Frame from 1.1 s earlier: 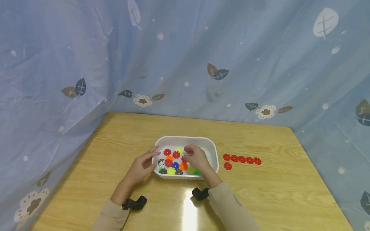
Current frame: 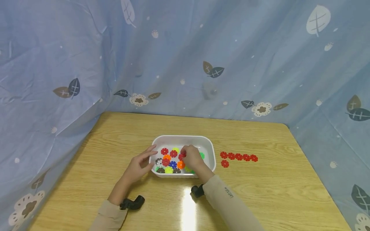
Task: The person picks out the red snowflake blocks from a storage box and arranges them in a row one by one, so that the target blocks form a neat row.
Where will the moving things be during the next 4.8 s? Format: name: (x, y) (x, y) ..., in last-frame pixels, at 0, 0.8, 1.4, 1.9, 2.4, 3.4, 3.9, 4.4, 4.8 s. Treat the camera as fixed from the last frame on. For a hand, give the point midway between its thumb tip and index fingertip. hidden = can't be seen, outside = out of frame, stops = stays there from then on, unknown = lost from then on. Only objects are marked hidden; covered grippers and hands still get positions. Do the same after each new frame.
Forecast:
red snowflake block: (182, 157) (179, 154) (180, 150) (188, 149) (206, 152) (231, 160) (233, 163) stops
right hand: (182, 157) (180, 153) (181, 149) (190, 148) (208, 151) (234, 159) (238, 161) stops

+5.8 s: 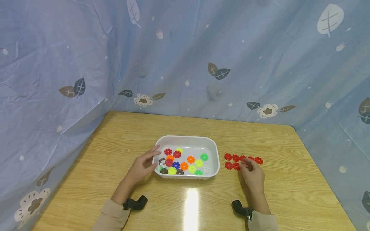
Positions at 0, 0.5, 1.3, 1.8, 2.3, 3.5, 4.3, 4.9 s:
right hand: (243, 162) (238, 160) (205, 157) (179, 155) (167, 152) (167, 162) stops

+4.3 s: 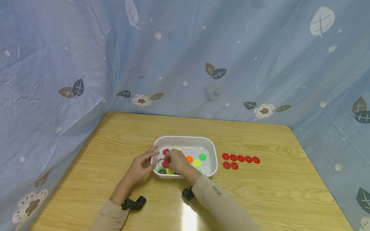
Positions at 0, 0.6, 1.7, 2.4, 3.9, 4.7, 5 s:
red snowflake block: (166, 164) (165, 162) (174, 153) (193, 150) (242, 166) (242, 169) (242, 170)
right hand: (167, 164) (166, 162) (175, 151) (196, 149) (247, 165) (247, 168) (248, 169)

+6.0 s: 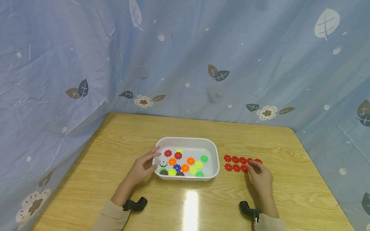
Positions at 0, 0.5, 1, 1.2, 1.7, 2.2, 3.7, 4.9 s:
right hand: (251, 164) (244, 163) (235, 160) (228, 157) (200, 152) (185, 146) (177, 148) (177, 155)

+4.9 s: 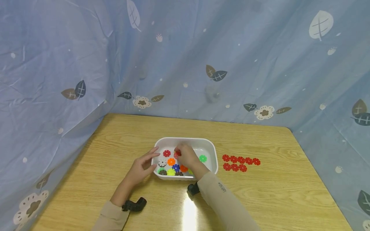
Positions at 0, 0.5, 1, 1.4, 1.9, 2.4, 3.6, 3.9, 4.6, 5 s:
red snowflake block: (177, 154) (177, 154) (177, 154) (176, 152) (178, 150) (188, 151) (234, 157) (243, 161) (251, 165) (251, 167)
right hand: (175, 156) (176, 156) (175, 155) (176, 152) (178, 149) (189, 150) (234, 156) (245, 160) (253, 164) (255, 166)

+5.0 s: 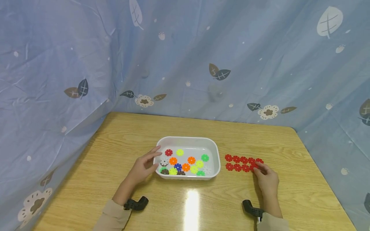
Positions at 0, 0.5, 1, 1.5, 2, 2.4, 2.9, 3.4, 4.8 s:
right hand: (258, 166) (258, 168) (259, 168) (260, 164) (249, 160) (235, 160) (214, 156) (189, 155) (168, 149)

